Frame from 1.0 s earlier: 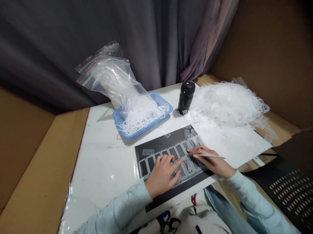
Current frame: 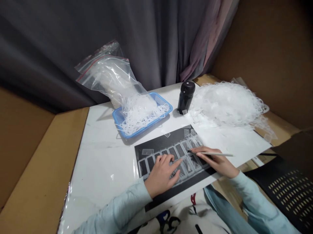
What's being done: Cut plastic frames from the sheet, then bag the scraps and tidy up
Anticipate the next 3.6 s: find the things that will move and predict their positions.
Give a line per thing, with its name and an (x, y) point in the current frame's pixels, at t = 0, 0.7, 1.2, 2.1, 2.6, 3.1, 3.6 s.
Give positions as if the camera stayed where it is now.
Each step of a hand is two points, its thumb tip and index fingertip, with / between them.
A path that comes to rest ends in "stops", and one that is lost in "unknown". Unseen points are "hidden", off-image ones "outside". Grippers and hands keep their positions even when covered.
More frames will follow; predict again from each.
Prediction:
white craft knife: (212, 153) (208, 163) (232, 146) (214, 156) (224, 148) (216, 157) (234, 147)
right hand: (200, 155)/(193, 152) (194, 160)/(186, 157) (214, 143)/(209, 139) (201, 155)/(194, 153) (209, 148)/(203, 144) (203, 152)/(195, 147) (218, 145)/(212, 142)

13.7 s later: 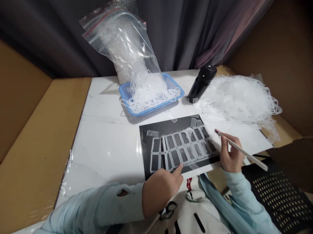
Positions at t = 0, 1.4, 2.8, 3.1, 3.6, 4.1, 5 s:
white craft knife: (240, 149) (207, 182) (225, 161) (245, 153) (227, 158) (223, 173) (233, 158)
left hand: (174, 183)/(172, 187) (174, 182)/(172, 185) (183, 185)/(186, 171) (185, 176)/(187, 170) (193, 174)/(197, 160) (195, 176)/(196, 163) (203, 170)/(205, 156)
right hand: (221, 139)/(219, 132) (192, 165)/(184, 160) (213, 151)/(208, 142) (223, 145)/(218, 141) (210, 158)/(204, 157) (207, 161)/(199, 155) (216, 157)/(210, 155)

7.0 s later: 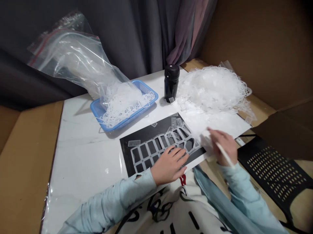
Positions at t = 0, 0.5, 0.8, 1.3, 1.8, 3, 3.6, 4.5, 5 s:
white craft knife: (221, 149) (222, 147) (221, 147) (214, 162) (219, 150) (196, 164) (214, 153) (196, 160) (215, 148)
left hand: (187, 169)/(190, 156) (196, 171)/(197, 152) (195, 167)/(196, 151) (195, 166)/(196, 150) (183, 156)/(186, 152) (168, 163)/(173, 160) (168, 161)/(173, 159) (169, 164)/(174, 162) (169, 163)/(174, 162)
right hand: (210, 139)/(206, 131) (205, 148)/(199, 147) (204, 149)/(199, 147) (202, 154)/(194, 149) (201, 147)/(194, 143) (182, 162)/(176, 161) (201, 145)/(196, 137) (182, 162)/(176, 161) (195, 144)/(190, 144)

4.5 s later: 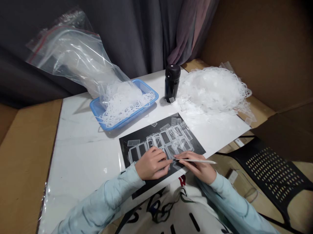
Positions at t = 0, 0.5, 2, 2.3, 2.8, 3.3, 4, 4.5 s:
white craft knife: (196, 161) (216, 149) (198, 171) (221, 142) (199, 157) (197, 171) (193, 140) (190, 148)
left hand: (169, 164)/(173, 162) (169, 163)/(174, 162) (170, 163)/(173, 163) (169, 164)/(172, 162) (170, 164)/(176, 160) (170, 164)/(176, 161) (169, 166)/(173, 150) (171, 164)/(173, 149)
right hand: (181, 162)/(176, 161) (195, 144)/(190, 144) (185, 155)/(178, 149) (204, 137)/(200, 134) (185, 160)/(180, 158) (183, 163)/(175, 161) (180, 143)/(175, 142) (177, 147)/(171, 147)

